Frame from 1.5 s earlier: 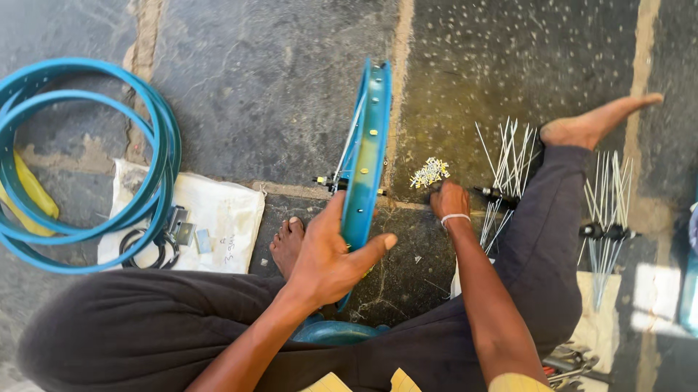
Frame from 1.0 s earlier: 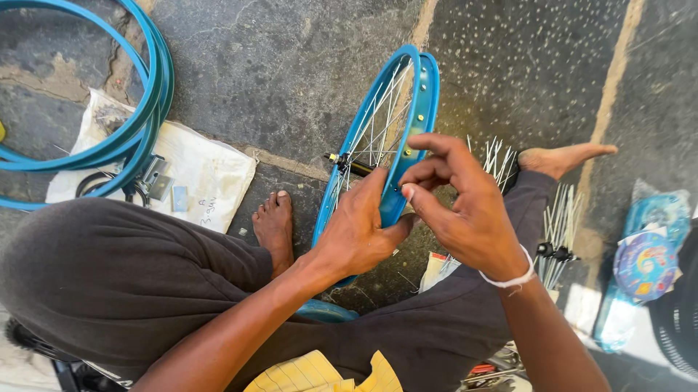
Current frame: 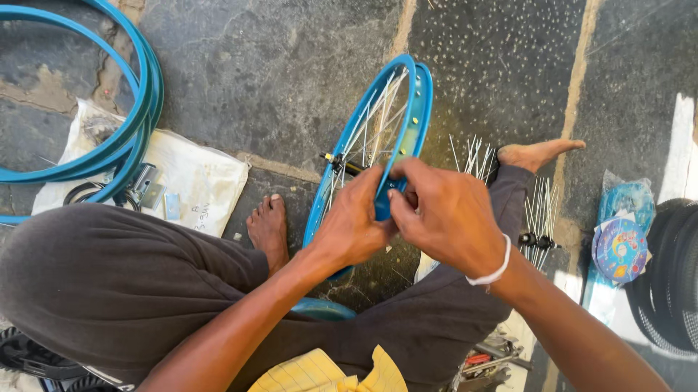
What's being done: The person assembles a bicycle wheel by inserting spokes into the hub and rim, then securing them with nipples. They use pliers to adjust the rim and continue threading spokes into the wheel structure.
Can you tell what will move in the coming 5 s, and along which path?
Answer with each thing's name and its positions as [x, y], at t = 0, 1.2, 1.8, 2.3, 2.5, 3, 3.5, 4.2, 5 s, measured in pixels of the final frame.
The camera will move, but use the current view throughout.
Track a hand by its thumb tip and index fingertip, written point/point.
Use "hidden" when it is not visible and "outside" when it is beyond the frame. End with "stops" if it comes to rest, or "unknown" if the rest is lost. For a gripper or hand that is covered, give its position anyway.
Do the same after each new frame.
blue spoked bicycle wheel: [369, 166] [387, 160] [394, 166] [391, 165] [391, 163] [392, 142] [378, 153] [368, 154] [359, 158]
left hand: [399, 213]/[390, 183] [335, 177]/[332, 149] [340, 184]/[335, 158] [336, 182]/[331, 155] [336, 184]/[330, 158] [378, 197]/[363, 174] [402, 208]/[380, 192] [399, 196]/[380, 169] [411, 199]/[395, 180]
right hand: [391, 190]/[401, 183] [346, 191]/[335, 180] [337, 185]/[321, 185] [334, 193]/[322, 184] [334, 198]/[329, 180] [401, 174]/[407, 175] [399, 184]/[404, 181] [401, 190]/[408, 187] [400, 183]/[402, 154]

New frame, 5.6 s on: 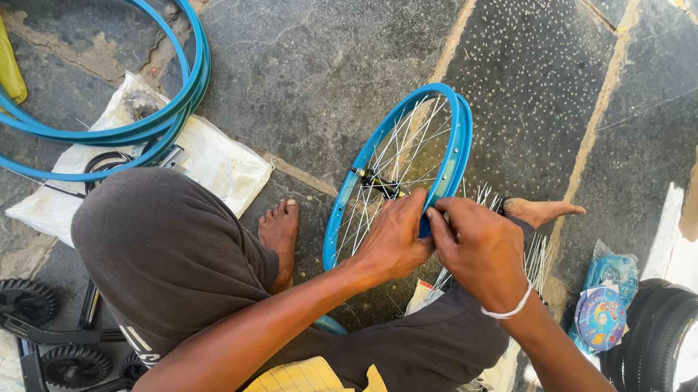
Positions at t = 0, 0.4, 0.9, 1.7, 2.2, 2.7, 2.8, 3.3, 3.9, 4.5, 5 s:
blue spoked bicycle wheel: [395, 183] [396, 185] [394, 181] [435, 179] [460, 191] [462, 190] [459, 192] [475, 201] [348, 96] outside outside
left hand: [431, 232]/[428, 210] [430, 228]/[425, 209] [433, 224]/[431, 198] [331, 157]/[326, 144] [354, 153]/[351, 137] [354, 153]/[351, 133] [353, 154]/[349, 132] [358, 156]/[355, 140] outside outside [28, 154]/[64, 149]
right hand: [433, 216]/[440, 206] [429, 215]/[436, 207] [430, 211]/[436, 202] [341, 159]/[323, 155] [356, 173]/[345, 156] [354, 175]/[357, 155] [358, 159]/[341, 157] [357, 180]/[358, 165] [386, 229]/[387, 223] [393, 232]/[391, 229] [376, 233]/[376, 230]

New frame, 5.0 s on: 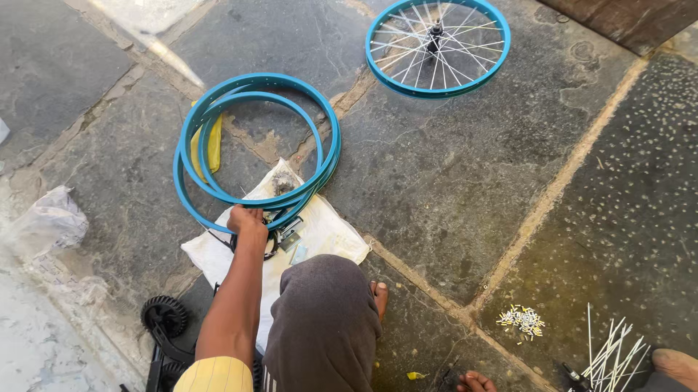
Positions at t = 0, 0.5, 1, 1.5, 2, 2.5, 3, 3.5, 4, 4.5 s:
bare blue wheel rim: [260, 142] [300, 91] [490, 228] [503, 198] [533, 175] [506, 201] [526, 129] [550, 135] [550, 150] [541, 158]
left hand: [229, 207]/[247, 208] [258, 96]/[261, 104] [547, 189]/[528, 184] [572, 205]/[547, 181] [584, 203]/[561, 177] [570, 201]/[554, 194] [561, 167]/[536, 144] [574, 167]/[552, 144] [587, 166]/[560, 151] [579, 172]/[560, 157]
right hand: [457, 349]/[458, 347] [471, 343]/[474, 343] [484, 245]/[528, 235] outside [525, 338]/[561, 352] [486, 230]/[521, 233] outside [545, 340]/outside outside outside

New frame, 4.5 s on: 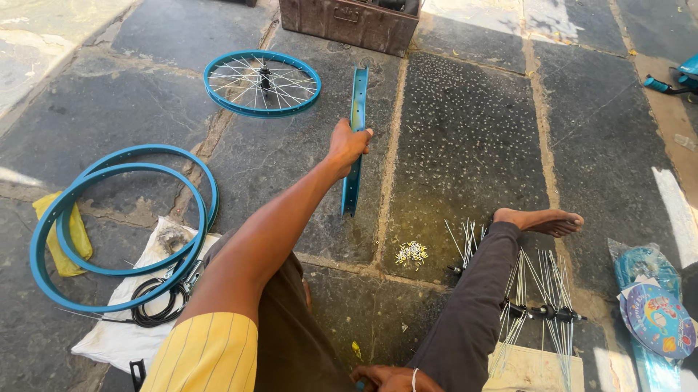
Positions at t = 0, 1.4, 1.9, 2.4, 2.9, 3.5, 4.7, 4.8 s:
bare blue wheel rim: [354, 142] hidden [352, 296] [331, 296] [328, 290] [336, 277] [360, 261] [361, 261]
pink-handled pliers: hidden outside hidden hidden hidden [514, 224] [414, 200] [415, 201]
right hand: outside/[351, 378] outside [466, 312]/[472, 312] [321, 383]/[321, 365] [483, 388]/[484, 374] [537, 249]/[534, 229] [431, 172]/[458, 152] [433, 174]/[455, 153]

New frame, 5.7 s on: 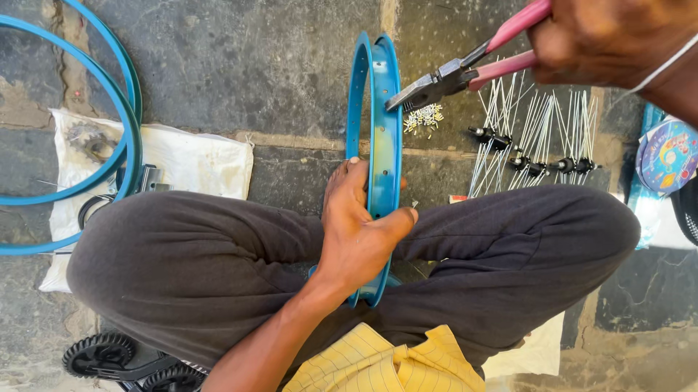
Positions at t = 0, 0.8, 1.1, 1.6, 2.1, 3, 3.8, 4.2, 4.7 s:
bare blue wheel rim: [373, 169] [345, 59] [317, 46] [340, 33] [340, 68] [327, 85] [314, 114] [329, 122] [335, 130]
pink-handled pliers: hidden [674, 191] [546, 214] [409, 219] [394, 231] [382, 235] [352, 287] [357, 297] [363, 295]
left hand: [407, 212]/[391, 193] [334, 42]/[372, 18] outside [381, 71]/[354, 47] [380, 99]/[363, 91] outside outside [306, 12]/[330, 32] [323, 47]/[342, 61]

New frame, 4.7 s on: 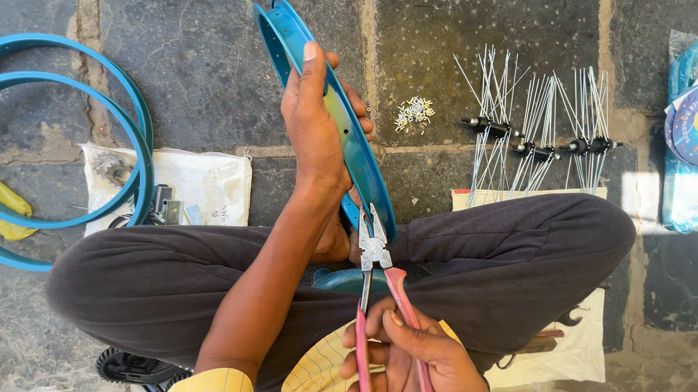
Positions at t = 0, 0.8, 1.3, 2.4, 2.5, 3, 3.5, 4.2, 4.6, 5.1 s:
bare blue wheel rim: [333, 125] [347, 133] [303, 55] [318, 97] [318, 94] [315, 84] [316, 81] [316, 83] [312, 93] [309, 104]
pink-handled pliers: [377, 283] [374, 291] [443, 259] [424, 227] [425, 227] [423, 231] [425, 228] stops
left hand: [308, 51]/[334, 63] [332, 66]/[367, 107] [369, 145]/[343, 105] [353, 44]/[324, 32] [351, 34]/[321, 18] [340, 26]/[312, 1] [351, 34]/[322, 10] [349, 38]/outside [352, 68]/[265, 5] [345, 109]/[283, 65]
right hand: [394, 312]/[373, 321] [354, 337]/[343, 347] [449, 290]/[410, 275] [422, 241]/[407, 235] [421, 242]/[406, 236] [420, 243]/[403, 238] [421, 243]/[404, 236] stops

